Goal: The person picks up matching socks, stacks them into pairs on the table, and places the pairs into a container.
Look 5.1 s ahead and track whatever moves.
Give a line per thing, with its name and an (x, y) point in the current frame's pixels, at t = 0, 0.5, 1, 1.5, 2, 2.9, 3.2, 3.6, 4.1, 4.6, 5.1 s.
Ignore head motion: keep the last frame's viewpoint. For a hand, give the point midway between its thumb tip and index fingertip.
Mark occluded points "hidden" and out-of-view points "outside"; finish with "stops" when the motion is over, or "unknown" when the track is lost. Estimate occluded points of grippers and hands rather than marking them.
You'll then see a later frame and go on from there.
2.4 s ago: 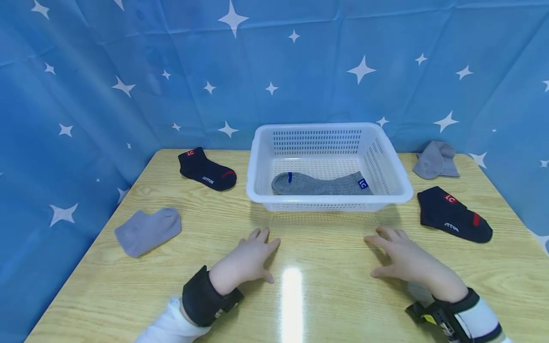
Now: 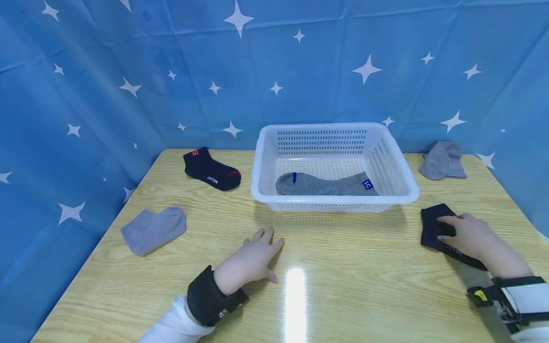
black sock with red logo: (449, 235) (427, 252) (399, 259) (380, 260) (361, 260) (341, 261) (329, 265) (326, 264) (327, 264) (327, 266) (322, 272)
right hand: (438, 230) (412, 246) (385, 256) (368, 258) (350, 261) (327, 266) (316, 270) (313, 270) (341, 250) (338, 257) (330, 264)

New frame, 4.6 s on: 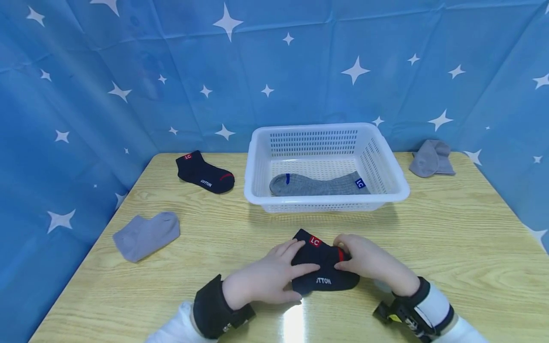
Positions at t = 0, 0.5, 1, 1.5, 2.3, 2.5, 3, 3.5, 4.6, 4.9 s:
black sock with red logo: (321, 265) (315, 270) (316, 273) (318, 268) (320, 245) (317, 250) (316, 249) (316, 249) (309, 248) (307, 251)
left hand: (308, 280) (315, 282) (309, 272) (300, 254) (281, 239) (278, 248) (278, 255) (279, 255) (317, 254) (316, 263)
right hand: (333, 256) (324, 263) (323, 259) (329, 246) (349, 234) (352, 239) (355, 242) (357, 244) (335, 236) (319, 247)

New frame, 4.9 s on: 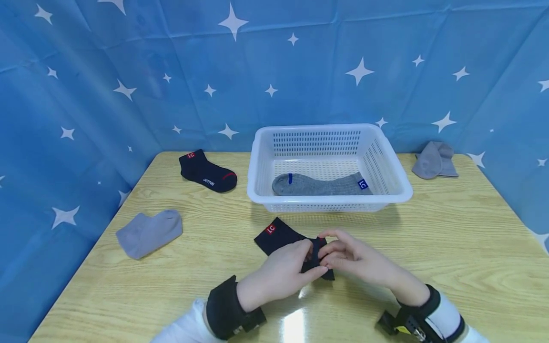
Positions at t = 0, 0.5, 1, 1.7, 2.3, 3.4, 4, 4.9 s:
black sock with red logo: (309, 251) (302, 255) (314, 257) (318, 242) (328, 232) (328, 249) (328, 250) (329, 241)
left hand: (318, 263) (318, 260) (307, 237) (279, 219) (272, 223) (268, 242) (269, 245) (271, 237)
right hand: (321, 247) (318, 256) (325, 255) (346, 252) (358, 217) (371, 241) (370, 245) (372, 236)

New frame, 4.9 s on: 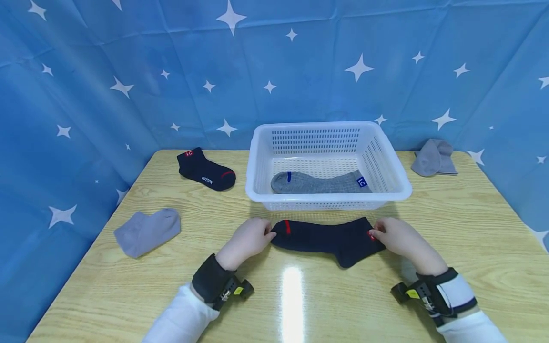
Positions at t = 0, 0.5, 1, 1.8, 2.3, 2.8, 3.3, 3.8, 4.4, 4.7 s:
black sock with red logo: (204, 171) (204, 171) (204, 171) (204, 171) (204, 171) (204, 171) (204, 171) (206, 170) (213, 186) (211, 192)
left hand: (269, 236) (270, 233) (269, 230) (271, 225) (268, 222) (255, 213) (240, 189) (237, 190) (241, 204) (240, 209)
right hand: (371, 234) (371, 231) (370, 228) (370, 225) (377, 218) (377, 223) (376, 229) stops

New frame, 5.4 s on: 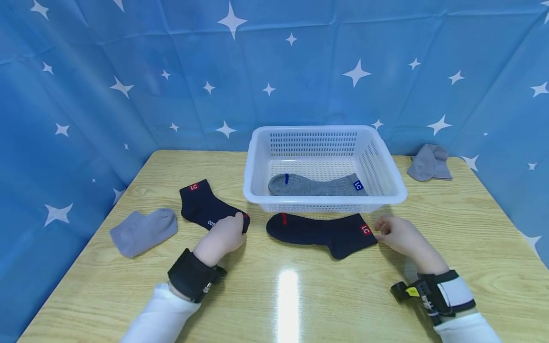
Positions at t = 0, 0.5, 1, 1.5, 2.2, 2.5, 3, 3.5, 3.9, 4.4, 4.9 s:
black sock with red logo: (210, 209) (213, 228) (220, 235) (223, 237) (260, 267) (271, 267) (292, 265) (302, 273) (312, 273) (318, 273) (318, 273)
left hand: (242, 226) (255, 243) (259, 256) (240, 249) (279, 278) (290, 279) (312, 276) (324, 285) (336, 284) (341, 282) (338, 285)

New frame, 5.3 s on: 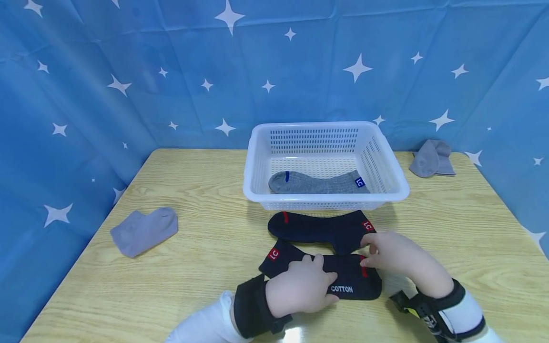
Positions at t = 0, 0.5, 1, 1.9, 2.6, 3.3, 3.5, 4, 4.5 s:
black sock with red logo: (319, 272) (320, 272) (321, 272) (323, 271) (312, 274) (314, 263) (316, 258) (326, 240) (329, 261)
left hand: (337, 288) (337, 288) (337, 288) (341, 273) (329, 264) (302, 233) (295, 228) (282, 219) (274, 247)
right hand: (359, 255) (358, 265) (358, 265) (335, 246) (337, 246) (325, 268) (347, 266) (359, 234) (358, 238)

